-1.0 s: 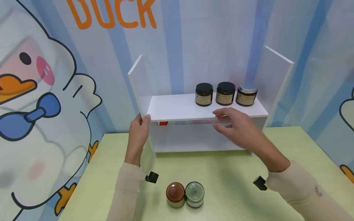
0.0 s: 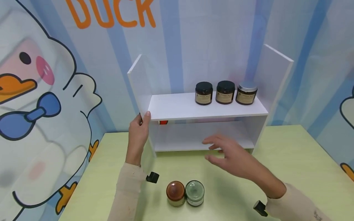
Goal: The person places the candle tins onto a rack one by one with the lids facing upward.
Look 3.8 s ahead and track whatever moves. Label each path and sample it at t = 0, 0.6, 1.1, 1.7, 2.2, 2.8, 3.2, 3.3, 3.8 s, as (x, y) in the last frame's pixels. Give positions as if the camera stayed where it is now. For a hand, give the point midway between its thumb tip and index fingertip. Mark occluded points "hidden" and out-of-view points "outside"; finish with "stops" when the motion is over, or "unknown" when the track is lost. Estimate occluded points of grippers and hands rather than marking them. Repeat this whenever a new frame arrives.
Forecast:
green candle jar with black lid: (195, 193) (195, 193) (193, 194) (193, 193) (195, 193) (198, 192) (202, 191) (203, 192) (209, 190)
right hand: (201, 148) (190, 185) (187, 189) (190, 189) (191, 189) (194, 188) (197, 187) (199, 186) (206, 185)

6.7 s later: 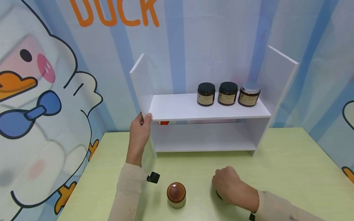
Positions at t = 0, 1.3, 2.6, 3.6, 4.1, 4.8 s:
green candle jar with black lid: (220, 193) (217, 187) (215, 183) (215, 183) (214, 182) (211, 183)
right hand: (221, 183) (212, 184) (206, 177) (205, 174) (205, 172) (203, 174)

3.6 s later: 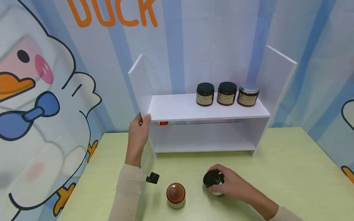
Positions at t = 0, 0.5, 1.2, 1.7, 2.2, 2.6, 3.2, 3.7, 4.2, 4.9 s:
green candle jar with black lid: (215, 183) (214, 182) (210, 183) (207, 183) (206, 183) (205, 181) (207, 170) (208, 159) (211, 140) (214, 124)
right hand: (205, 175) (205, 173) (202, 174) (201, 174) (199, 174) (199, 172) (200, 162) (202, 150) (205, 132) (208, 116)

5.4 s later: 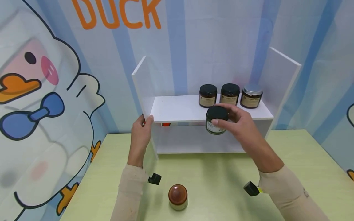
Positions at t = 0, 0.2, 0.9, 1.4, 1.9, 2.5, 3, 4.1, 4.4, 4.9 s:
green candle jar with black lid: (217, 120) (217, 117) (216, 114) (214, 113) (209, 112) (198, 112) (192, 110) (187, 105) (186, 104) hidden
right hand: (211, 112) (211, 110) (210, 107) (208, 106) (205, 106) (195, 106) (188, 105) (182, 100) (181, 99) unknown

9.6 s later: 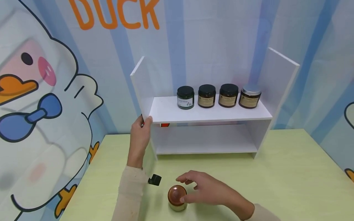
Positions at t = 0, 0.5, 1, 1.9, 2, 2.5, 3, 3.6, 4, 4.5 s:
amber candle jar with silver lid: (178, 198) (178, 199) (178, 198) (193, 193) (195, 193) (201, 194) hidden hidden hidden hidden
right hand: (178, 183) (173, 192) (174, 191) (191, 187) (193, 187) (201, 182) (205, 180) (209, 179) (210, 180) (214, 180)

